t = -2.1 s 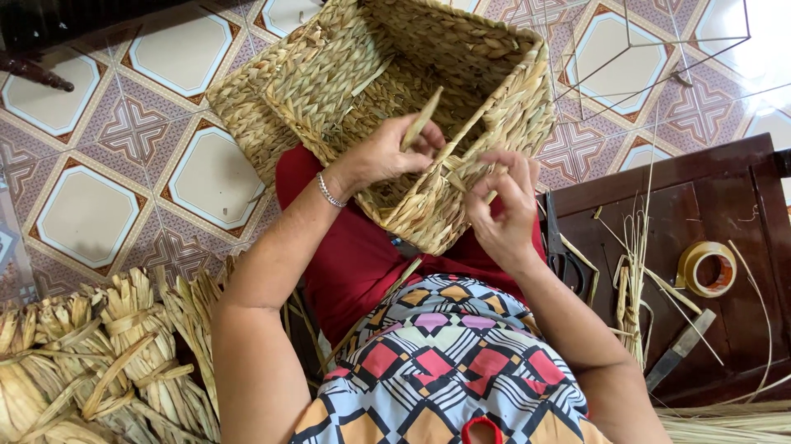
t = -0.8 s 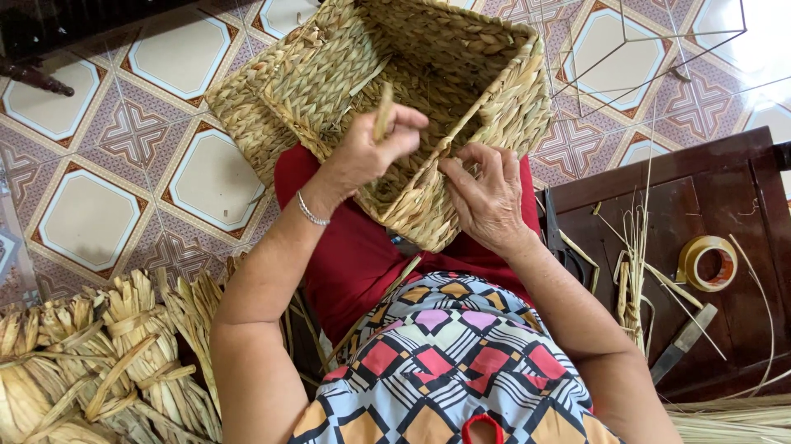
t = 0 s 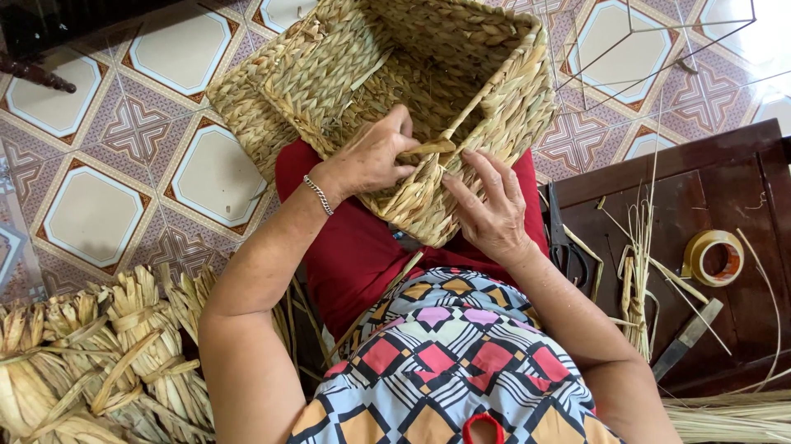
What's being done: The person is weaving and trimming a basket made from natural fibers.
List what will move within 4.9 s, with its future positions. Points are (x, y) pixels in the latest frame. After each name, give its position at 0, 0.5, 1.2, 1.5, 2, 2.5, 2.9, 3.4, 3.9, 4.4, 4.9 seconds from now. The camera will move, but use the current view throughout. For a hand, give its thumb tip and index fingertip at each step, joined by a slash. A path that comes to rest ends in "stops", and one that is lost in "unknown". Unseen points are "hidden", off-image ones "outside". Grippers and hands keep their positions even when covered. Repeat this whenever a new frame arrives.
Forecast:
long flat dried fiber strand: (428, 148) (417, 121) (407, 116) (419, 126) (409, 112) (417, 123) (415, 121) (403, 115) (405, 116) (424, 105) (424, 112)
short dried fiber strand end: (435, 163) (435, 159) (431, 154) (431, 155) (430, 154) (434, 157) (439, 160) (447, 188) (451, 176) (447, 167) (444, 159)
left hand: (416, 173)/(423, 152) (424, 156)/(430, 149) (420, 162)/(430, 151) (423, 163)/(427, 156) (419, 162)/(433, 151) (418, 164)/(424, 166) (419, 163)/(426, 160) (428, 140)/(426, 157) (422, 133)/(416, 162) (437, 151)/(441, 149) (441, 160)/(445, 152)
right hand: (458, 196)/(448, 176) (458, 192)/(451, 177) (458, 195)/(450, 176) (459, 195)/(450, 175) (459, 195)/(449, 174) (445, 186)/(451, 172) (443, 188)/(454, 178) (468, 210)/(475, 212) (478, 170)/(478, 172) (463, 166)/(471, 155) (452, 161)/(458, 156)

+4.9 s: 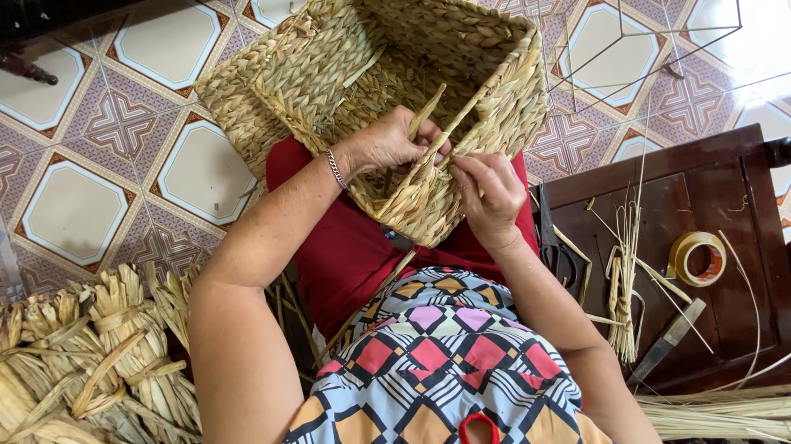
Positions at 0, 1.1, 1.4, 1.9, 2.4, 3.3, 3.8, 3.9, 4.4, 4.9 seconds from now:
woven rectangular basket: (403, 107) (398, 103) (395, 104) (376, 132) (362, 105) (405, 102) (391, 106) (396, 104) (450, 110) (412, 135)
long flat dried fiber strand: (425, 113) (431, 118) (422, 92) (400, 10) outside (341, 109) (533, 26) (533, 31) (405, 124) (407, 150)
left hand: (441, 161)/(446, 154) (456, 134)/(445, 135) (434, 93)/(440, 123) (418, 13)/(389, 71) (372, 53)/(347, 57) (317, 130)/(340, 116) (530, 52)/(489, 79) (515, 74)/(491, 86) (398, 144)/(419, 138) (418, 173)/(413, 121)
right hand: (453, 163)/(460, 158) (477, 158)/(484, 149) (532, 119)/(566, 89) (481, 164)/(500, 131) (543, 122)/(508, 125) (568, 139)/(535, 117) (542, 169)/(511, 144) (538, 176)/(509, 149) (504, 194)/(477, 170) (484, 208)/(460, 205)

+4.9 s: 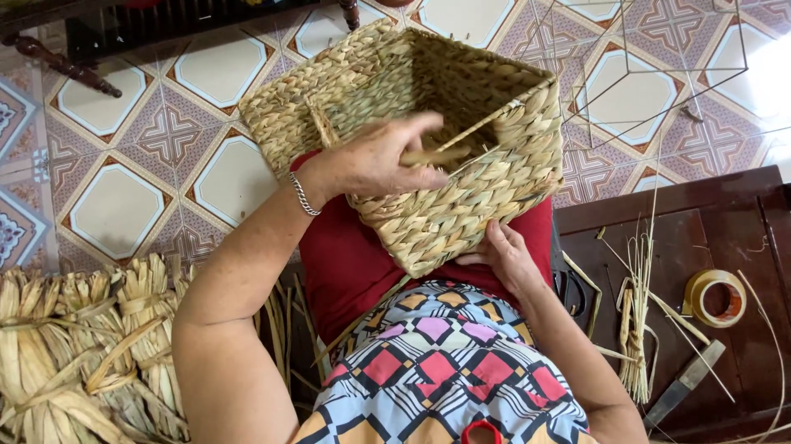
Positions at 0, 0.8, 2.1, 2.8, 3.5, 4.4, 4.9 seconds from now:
long flat dried fiber strand: (428, 157) (527, 165) (521, 158) (503, 152) (503, 164) (529, 171) (536, 176)
left hand: (436, 178)/(435, 131) (464, 175)/(462, 181) (495, 145)/(475, 137) (493, 150)/(483, 150) (480, 130)/(500, 155) (510, 163)/(520, 160) (498, 153)/(499, 154)
right hand: (497, 221)/(474, 218) (607, 151)/(595, 155) (538, 166)/(547, 164) (511, 162)/(514, 147) (516, 181)/(514, 161) (536, 172)/(543, 166) (539, 178)/(546, 166)

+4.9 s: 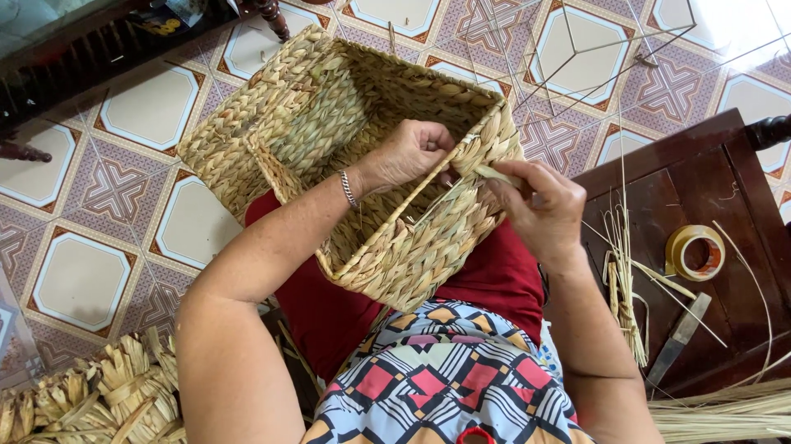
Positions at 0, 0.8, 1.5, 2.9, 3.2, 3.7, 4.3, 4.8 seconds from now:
long flat dried fiber strand: (492, 174) (483, 188) (471, 182) (459, 164) (460, 160) (468, 165) stops
left hand: (452, 155)/(454, 156) (437, 181)/(453, 173) (446, 173)/(451, 148) (430, 150)/(448, 146) (438, 157)/(447, 157) (447, 170)/(459, 165) (455, 171)/(455, 166) (453, 168)/(460, 159)
right hand: (494, 179)/(497, 166) (522, 220)/(511, 209) (486, 208)/(507, 221) (483, 190)/(473, 177) (480, 191)/(466, 173) (471, 194)/(467, 178) (481, 195)/(471, 178) (464, 182)/(482, 177)

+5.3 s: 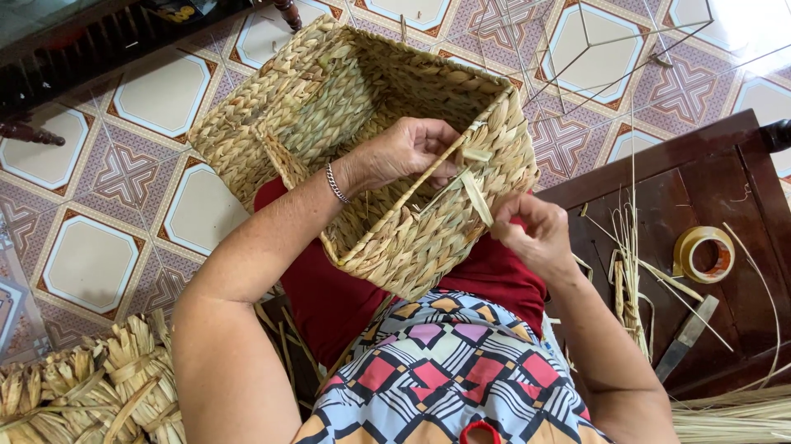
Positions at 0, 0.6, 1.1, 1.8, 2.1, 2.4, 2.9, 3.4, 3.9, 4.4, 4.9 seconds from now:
long flat dried fiber strand: (475, 192) (478, 204) (477, 217) (486, 222) (436, 204) (457, 172) (411, 132) (413, 132) (418, 142) (429, 149) (428, 150)
left hand: (454, 169)/(463, 154) (459, 187)/(461, 165) (461, 188)/(450, 181) (457, 188)/(454, 165) (453, 195)/(452, 164) (439, 147)/(450, 161) (401, 107)/(390, 81) (398, 123)/(397, 114) (379, 123)/(378, 128) (429, 162)/(439, 150) (441, 175)/(440, 171)
right hand: (503, 226)/(505, 229) (506, 204)/(486, 202) (485, 234)/(485, 250) (503, 258)/(501, 264) (437, 235)/(434, 232) (499, 177)/(487, 182) (473, 184)/(470, 171) (472, 192)/(459, 176) (475, 195)/(456, 178) (471, 198)/(453, 181) (470, 202)/(456, 181)

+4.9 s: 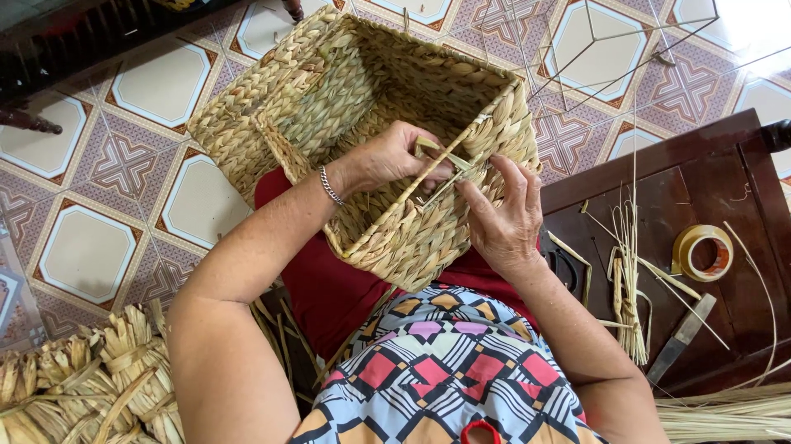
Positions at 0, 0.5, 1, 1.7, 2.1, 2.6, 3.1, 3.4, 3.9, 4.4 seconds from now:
long flat dried fiber strand: (435, 149) (440, 149) (465, 191) (476, 223) (473, 222) (493, 204) (447, 148) (424, 139) (432, 143) (433, 151)
left hand: (448, 174)/(447, 171) (448, 167)/(451, 166) (448, 154)/(454, 153) (455, 187)/(462, 172) (449, 191)/(459, 169) (454, 191)/(461, 173) (438, 145)/(453, 157) (421, 124)/(428, 114) (414, 126)/(416, 121) (440, 163)/(445, 154)
right hand: (476, 203)/(463, 181) (469, 191)/(481, 171) (493, 212)/(501, 218) (562, 227)/(492, 237) (471, 216)/(473, 221) (500, 195)/(489, 202) (487, 168)/(484, 163) (462, 195)/(455, 178) (468, 199)/(457, 178) (469, 194)/(457, 181)

